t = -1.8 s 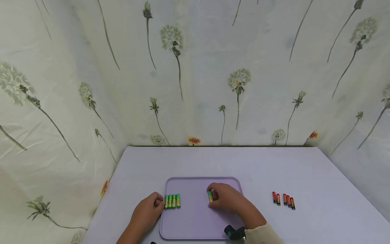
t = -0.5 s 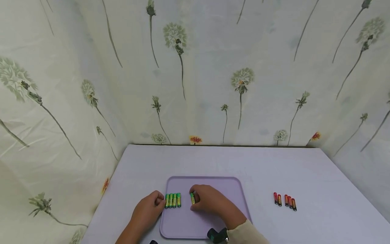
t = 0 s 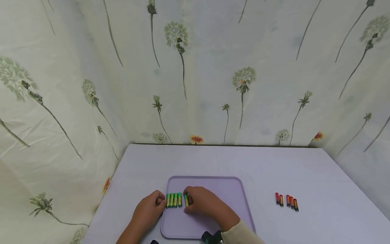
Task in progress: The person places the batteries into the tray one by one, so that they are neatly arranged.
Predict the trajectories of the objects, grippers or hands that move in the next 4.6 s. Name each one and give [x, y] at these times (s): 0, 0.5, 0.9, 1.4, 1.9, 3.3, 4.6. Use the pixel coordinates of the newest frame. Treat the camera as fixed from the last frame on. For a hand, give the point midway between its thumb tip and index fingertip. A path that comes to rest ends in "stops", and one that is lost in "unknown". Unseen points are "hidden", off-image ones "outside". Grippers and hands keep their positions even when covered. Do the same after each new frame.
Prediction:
right hand: [192, 200] [190, 201] [189, 200] [188, 201] [188, 199] [226, 188] [283, 193]

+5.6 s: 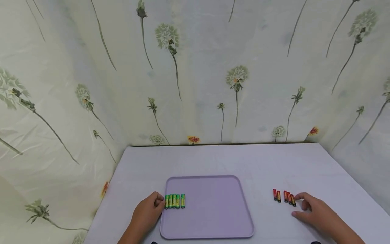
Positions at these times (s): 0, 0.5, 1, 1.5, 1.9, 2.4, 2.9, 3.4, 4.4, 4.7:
red and black battery: [293, 200] [294, 203] [294, 205] [296, 204] [295, 200] [286, 198] [271, 192] [257, 189] [233, 181] [228, 180]
right hand: [295, 202] [293, 200] [295, 202] [295, 201] [294, 197] [286, 195] [272, 191] [259, 188] [238, 180] [233, 179]

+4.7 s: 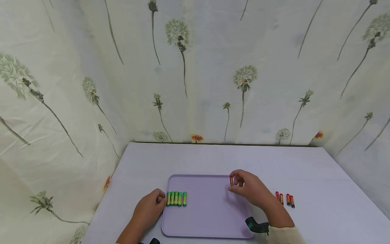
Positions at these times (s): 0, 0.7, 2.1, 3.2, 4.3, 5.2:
red and black battery: [232, 181] [216, 184] [192, 195] [186, 197] stops
right hand: [236, 180] [220, 184] [197, 196] [192, 197] [192, 196] [201, 192]

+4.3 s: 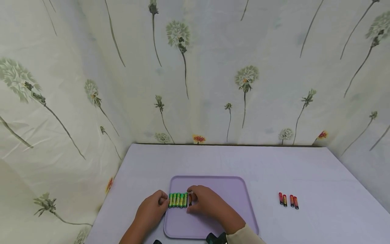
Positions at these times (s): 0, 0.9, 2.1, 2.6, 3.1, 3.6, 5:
right hand: [195, 198] [203, 194] [244, 185] [266, 187] [281, 190] [300, 199] [299, 200]

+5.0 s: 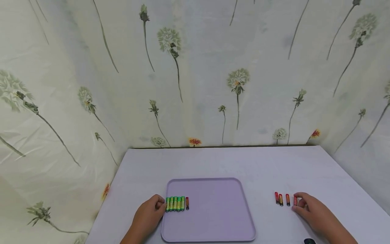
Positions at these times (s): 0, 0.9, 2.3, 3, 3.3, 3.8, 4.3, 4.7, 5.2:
red and black battery: [296, 201] [290, 196] [248, 187] [230, 188] [222, 191] [208, 194] [202, 196] [196, 199] [192, 200]
right hand: [295, 199] [290, 193] [252, 186] [234, 188] [227, 190] [214, 193] [208, 196] [203, 200] [198, 200]

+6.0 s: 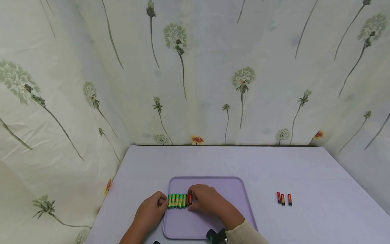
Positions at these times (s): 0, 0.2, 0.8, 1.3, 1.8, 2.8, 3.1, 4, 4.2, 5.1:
right hand: [196, 199] [196, 199] [196, 199] [198, 198] [213, 192] [252, 188] [262, 187] [291, 195] stops

